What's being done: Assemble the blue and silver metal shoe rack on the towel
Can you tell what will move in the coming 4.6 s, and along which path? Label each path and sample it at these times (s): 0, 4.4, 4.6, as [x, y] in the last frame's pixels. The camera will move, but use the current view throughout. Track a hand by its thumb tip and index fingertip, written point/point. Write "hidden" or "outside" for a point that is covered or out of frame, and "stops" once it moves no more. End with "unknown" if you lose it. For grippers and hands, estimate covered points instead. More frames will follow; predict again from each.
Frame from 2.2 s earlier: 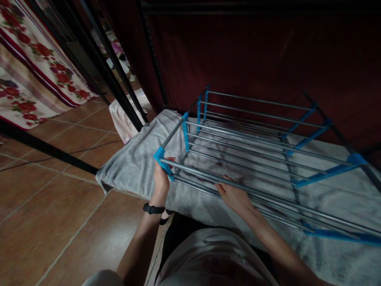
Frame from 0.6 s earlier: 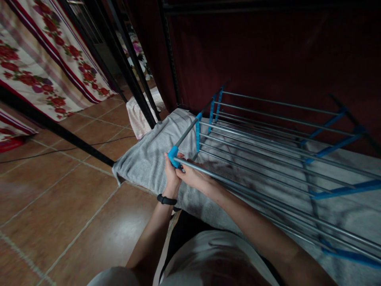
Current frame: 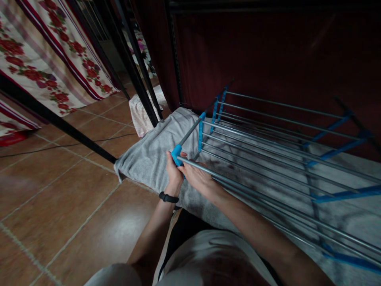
blue and silver metal shoe rack: [259, 161] [262, 150] [263, 151]
right hand: [178, 168]/[182, 159] [253, 204]/[246, 197] [263, 209]/[256, 199]

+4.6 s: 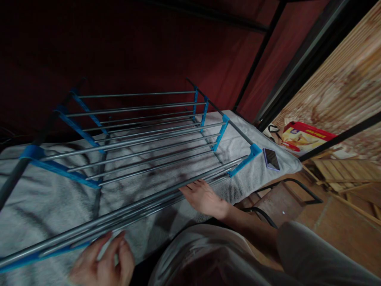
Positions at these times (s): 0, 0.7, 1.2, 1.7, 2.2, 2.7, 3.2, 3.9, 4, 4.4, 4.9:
right hand: [186, 196]/[178, 193] [252, 177]/[253, 168] [240, 169]/[239, 166] [239, 169]/[238, 168] [239, 169]/[238, 167] [238, 168]/[238, 167] [237, 167]/[238, 168] [237, 167]/[238, 168] [237, 167]/[237, 168] [236, 168]/[237, 167] [235, 173]/[236, 169]

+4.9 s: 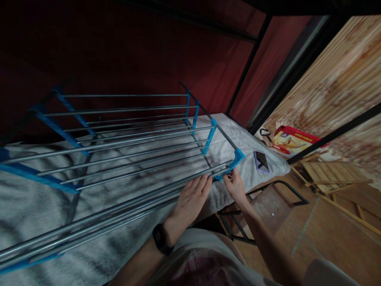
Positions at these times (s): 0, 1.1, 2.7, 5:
left hand: [202, 192]/[211, 182] [172, 198]/[179, 189] [181, 201]/[188, 193] [151, 231]/[160, 221]
right hand: [224, 176]/[225, 171] [222, 183]/[222, 184] stops

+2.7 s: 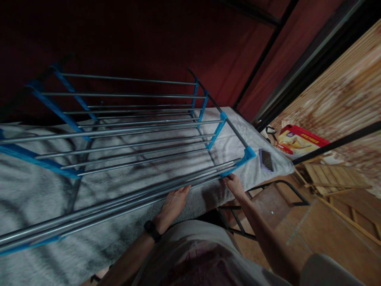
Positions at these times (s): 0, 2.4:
left hand: [183, 194]/[191, 186] [154, 221]/[163, 212]

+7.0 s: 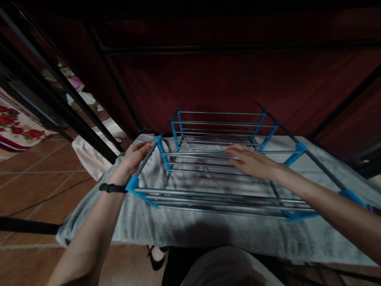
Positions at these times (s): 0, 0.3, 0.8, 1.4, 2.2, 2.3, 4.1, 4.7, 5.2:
blue and silver metal shoe rack: [221, 161] [222, 159] [222, 159] [223, 159] [223, 159] [223, 159] [220, 157] [223, 154] [220, 154]
left hand: [152, 145]/[152, 144] [164, 139]/[163, 141] [164, 140]/[165, 140] [163, 139]/[165, 139] [164, 139]/[165, 140] [164, 139]/[165, 140] [167, 140]/[166, 133] [213, 150]/[216, 148] [213, 148]/[217, 145]
right hand: [231, 160]/[223, 155] [203, 158]/[199, 156] [193, 151]/[192, 152] [191, 149]/[192, 151] [191, 149]/[192, 150] [191, 149]/[192, 150] [214, 148]/[211, 150] [240, 147]/[235, 144] [306, 143]/[301, 149]

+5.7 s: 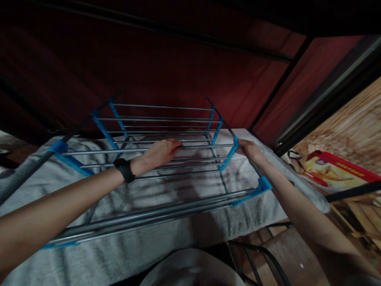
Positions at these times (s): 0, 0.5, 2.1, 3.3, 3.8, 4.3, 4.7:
left hand: [178, 151]/[184, 147] [183, 151]/[187, 150] [59, 126]/[70, 134] [75, 131]/[79, 127] [179, 171]/[187, 164] [199, 163]/[196, 164] [198, 160]/[196, 161]
right hand: [238, 141]/[235, 145] [237, 142]/[233, 145] [237, 145]/[235, 146] [238, 145]/[235, 146] [227, 164]/[226, 162] [225, 163]/[225, 160] [223, 158]/[227, 163]

